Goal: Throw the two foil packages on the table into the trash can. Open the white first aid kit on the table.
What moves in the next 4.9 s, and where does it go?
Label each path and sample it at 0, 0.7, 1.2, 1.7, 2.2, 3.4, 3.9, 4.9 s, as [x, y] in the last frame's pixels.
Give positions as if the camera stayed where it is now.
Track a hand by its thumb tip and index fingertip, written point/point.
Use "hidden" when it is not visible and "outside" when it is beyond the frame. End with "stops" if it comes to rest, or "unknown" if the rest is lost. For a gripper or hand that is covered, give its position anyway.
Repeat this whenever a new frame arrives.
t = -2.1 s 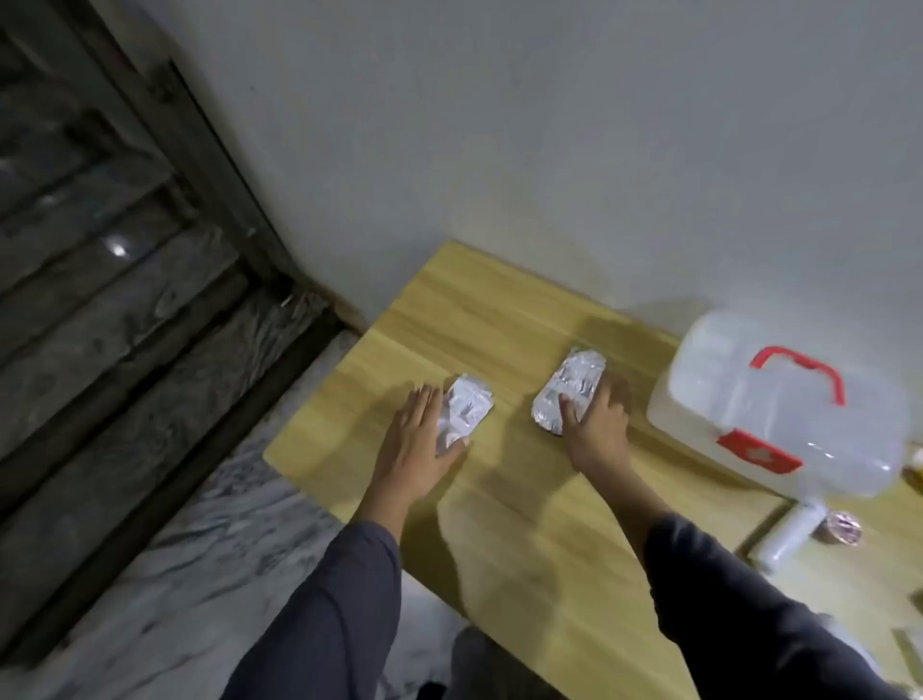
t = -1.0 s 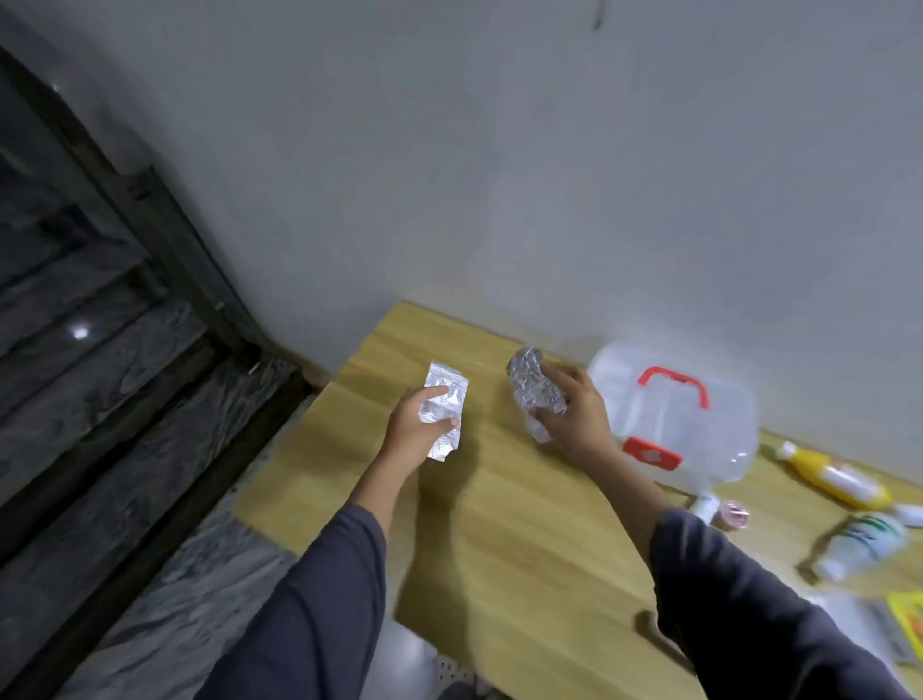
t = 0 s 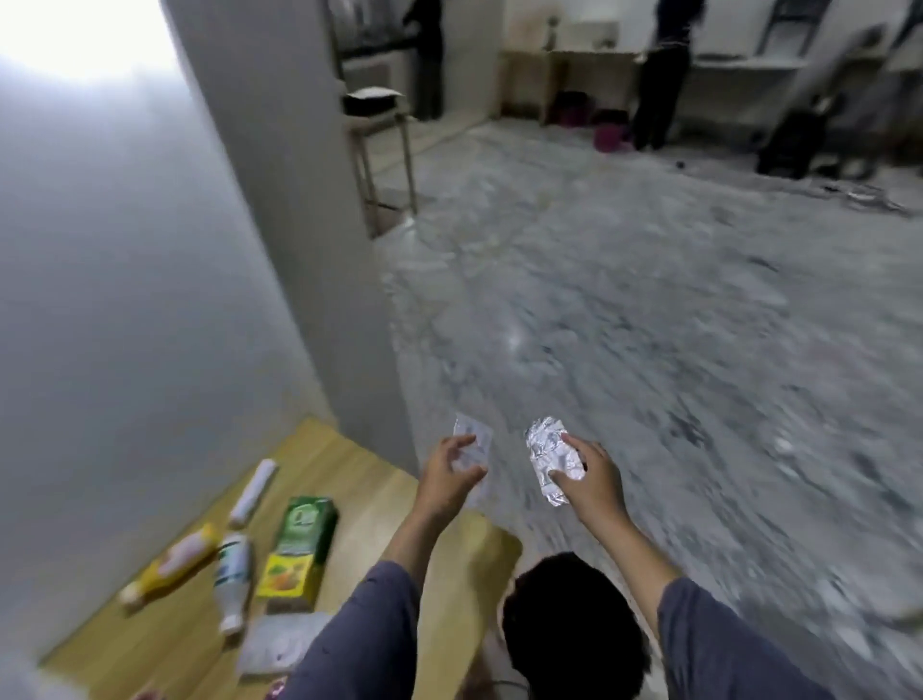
flat silver foil package: [470, 453] [551, 642] [548, 634] [548, 634] hidden hidden hidden hidden
crumpled silver foil package: [552, 458] [610, 664] [567, 647] [567, 647] hidden hidden hidden hidden
left hand: [478, 477]/[470, 448] [576, 623]/[569, 603] [575, 623]/[552, 586] [602, 590]/[578, 526] [389, 614]/[327, 546] outside outside outside
right hand: [550, 479]/[559, 443] [624, 647]/[627, 623] [596, 630]/[614, 606] [643, 591]/[656, 548] [456, 597]/[467, 524] outside outside outside

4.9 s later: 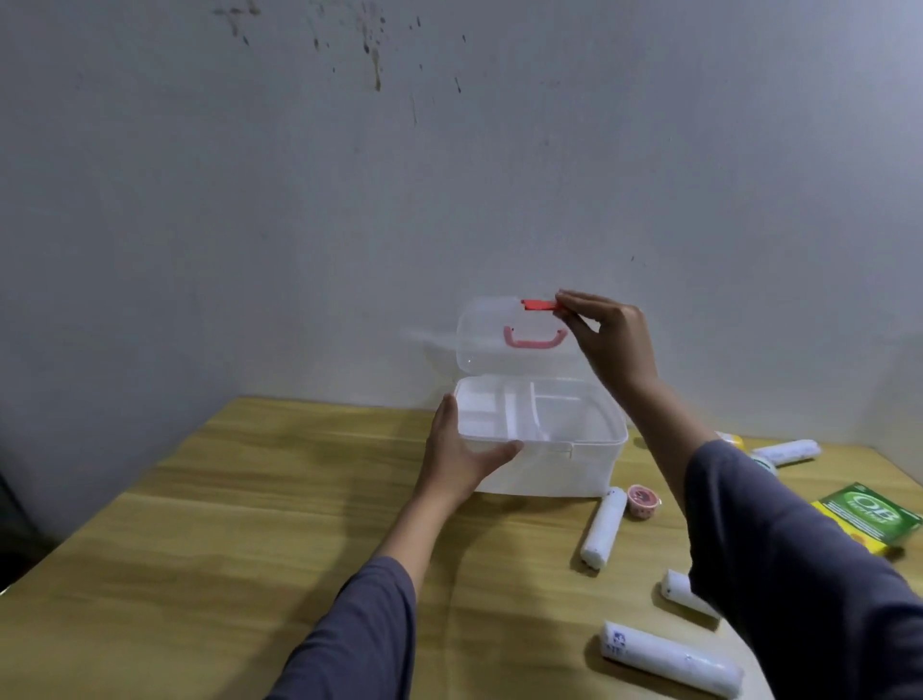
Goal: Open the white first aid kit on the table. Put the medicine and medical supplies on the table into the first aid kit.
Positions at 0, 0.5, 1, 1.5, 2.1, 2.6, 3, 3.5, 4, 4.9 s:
white first aid kit with red handle: [538, 419] [548, 429] [544, 430] [555, 440] [547, 434] stops
green and yellow medicine box: [868, 520] [868, 520] [868, 520] [868, 520] [860, 525] [793, 427] [595, 417] [585, 439] [584, 433] [570, 442]
left hand: [520, 443]/[465, 392] [511, 459]/[467, 399] [523, 464]/[464, 403] [542, 464]/[481, 416] [535, 453]/[470, 408] [536, 454]/[468, 407] [535, 458]/[471, 406] [533, 456]/[468, 403] [524, 456]/[467, 404] [522, 457]/[467, 406]
right hand: [558, 314]/[559, 296] [621, 304]/[626, 288] [623, 358]/[625, 345] [814, 505]/[873, 501] [791, 520]/[871, 510] [739, 449]/[799, 407] [590, 430]/[608, 388] [576, 431]/[578, 413] [573, 444]/[566, 405] [570, 449]/[559, 424]

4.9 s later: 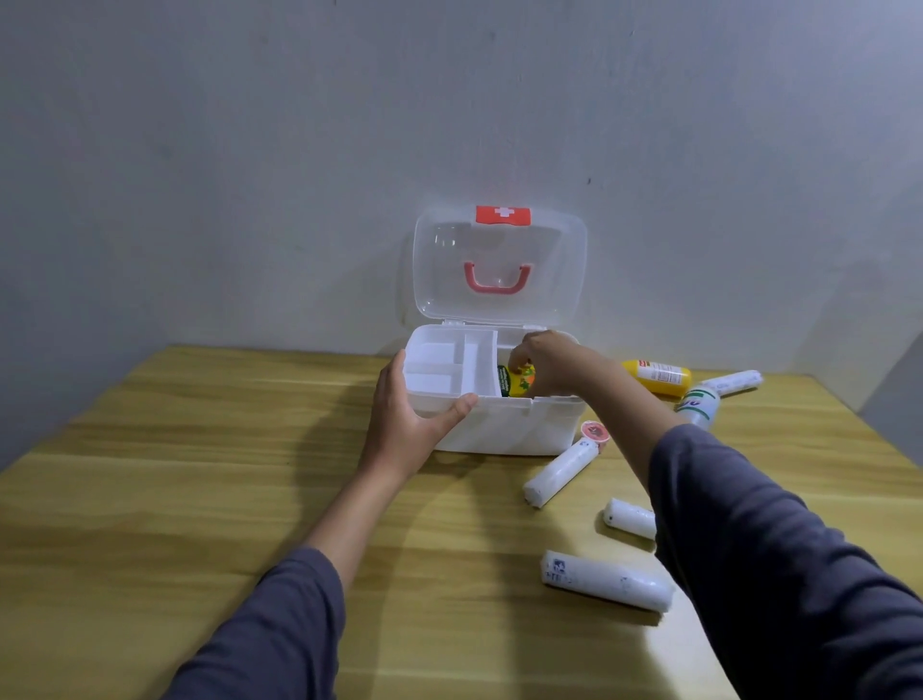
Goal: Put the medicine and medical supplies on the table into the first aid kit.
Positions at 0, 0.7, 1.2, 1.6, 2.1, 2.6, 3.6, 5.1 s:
flat translucent plastic case: [835, 587] [835, 587] [835, 587] [769, 551] [629, 378] [512, 354] [519, 364] [510, 370]
yellow bottle with white cap: [656, 377] [656, 377] [656, 377] [656, 377] [656, 377] [656, 377] [656, 377] [631, 320]
left hand: [469, 397]/[412, 346] [470, 399]/[410, 348] [475, 392]/[408, 344] [477, 396]/[418, 349] [488, 401]/[442, 339] [483, 405]/[443, 337] stops
right hand: [521, 388]/[510, 363] [504, 388]/[502, 369] [673, 430]/[680, 403] [675, 490]/[693, 476] [558, 368]/[572, 328] [488, 380]/[498, 358] [520, 386]/[516, 344] [621, 332]/[635, 301]

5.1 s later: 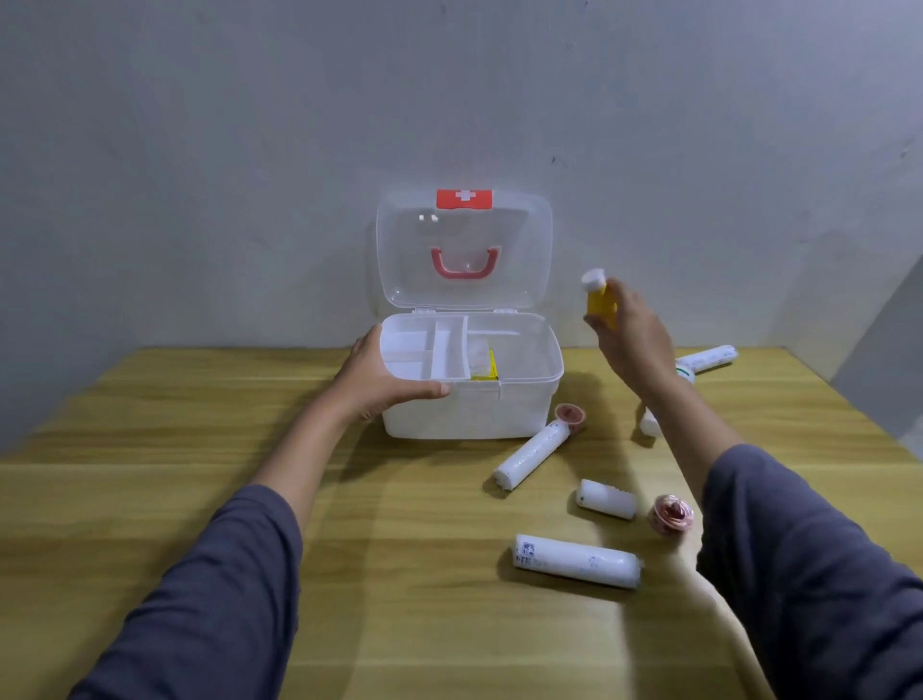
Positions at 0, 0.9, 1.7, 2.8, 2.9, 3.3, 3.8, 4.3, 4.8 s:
yellow bottle with white cap: [600, 300] [484, 366] stops
white bottle with green label: [663, 404] [663, 404] [664, 394] [527, 362] stops
slim white bandage roll: [707, 359] [707, 359] [707, 359] [707, 359] [707, 359] [707, 359] [718, 355] [684, 380] [593, 467]
right hand: [591, 313]/[605, 281] [502, 340]/[506, 318] [668, 414]/[680, 404] [513, 363]/[515, 341] [509, 356]/[510, 339] [566, 312]/[567, 313] [670, 350]/[682, 343] [683, 390]/[682, 371] [597, 470]/[575, 458]

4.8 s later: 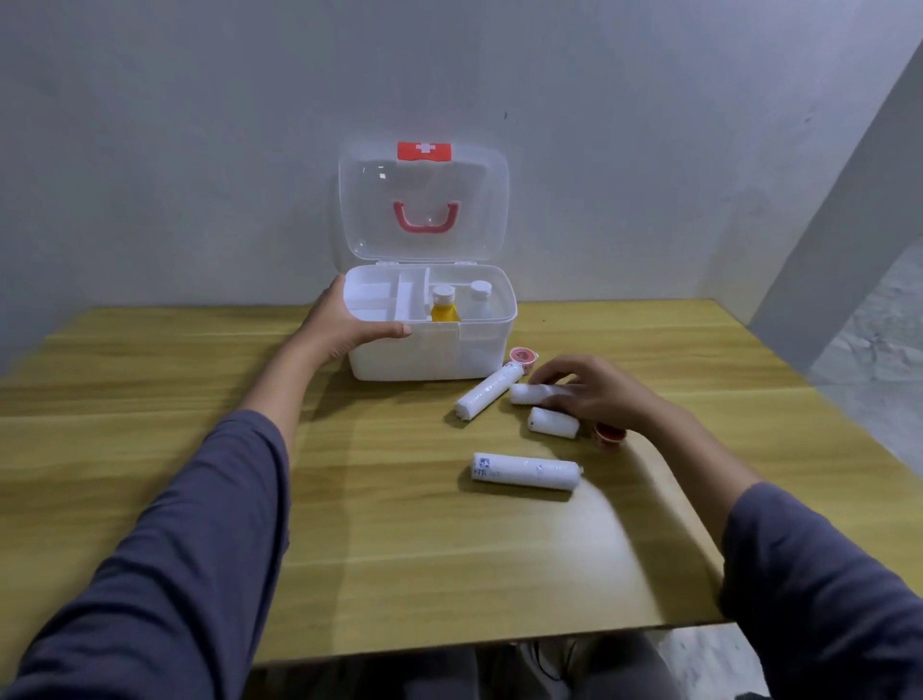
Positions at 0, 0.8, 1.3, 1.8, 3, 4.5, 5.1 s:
slim white bandage roll: [542, 394] [461, 400] [433, 339] [488, 242] [466, 289] hidden hidden
long white bandage roll: [489, 390] [448, 383] [419, 316] [502, 232] [490, 275] hidden hidden
large white bandage roll with blue print: [526, 471] [526, 471] [526, 471] [526, 471] [526, 471] [380, 243] [361, 266]
right hand: [546, 400]/[527, 390] [469, 406]/[445, 370] [434, 353]/[422, 303] [485, 245]/[499, 229] [494, 285]/[495, 269] [357, 250]/[372, 262] [343, 267]/[361, 285]

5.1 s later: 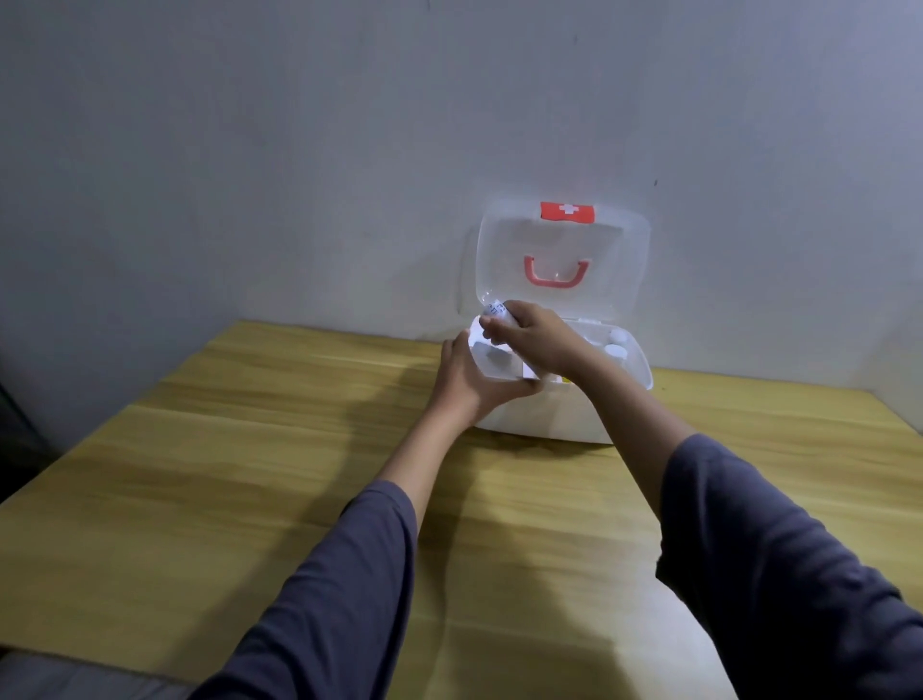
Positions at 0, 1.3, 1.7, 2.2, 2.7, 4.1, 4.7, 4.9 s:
large white bandage roll with blue print: [500, 319] [538, 355] stops
small pink tape roll: [641, 434] [641, 434] [641, 434] [644, 430] [673, 333] [490, 331] stops
small red shiny tape roll: [751, 547] [751, 547] [751, 547] [719, 443] [690, 352] [510, 340] stops
right hand: [482, 317]/[493, 335] [540, 323]/[552, 299] [716, 471]/[730, 451] [640, 449]/[656, 415] [659, 343]/[664, 327] [496, 341]/[502, 329] [500, 343]/[504, 332] [519, 279]/[527, 262]

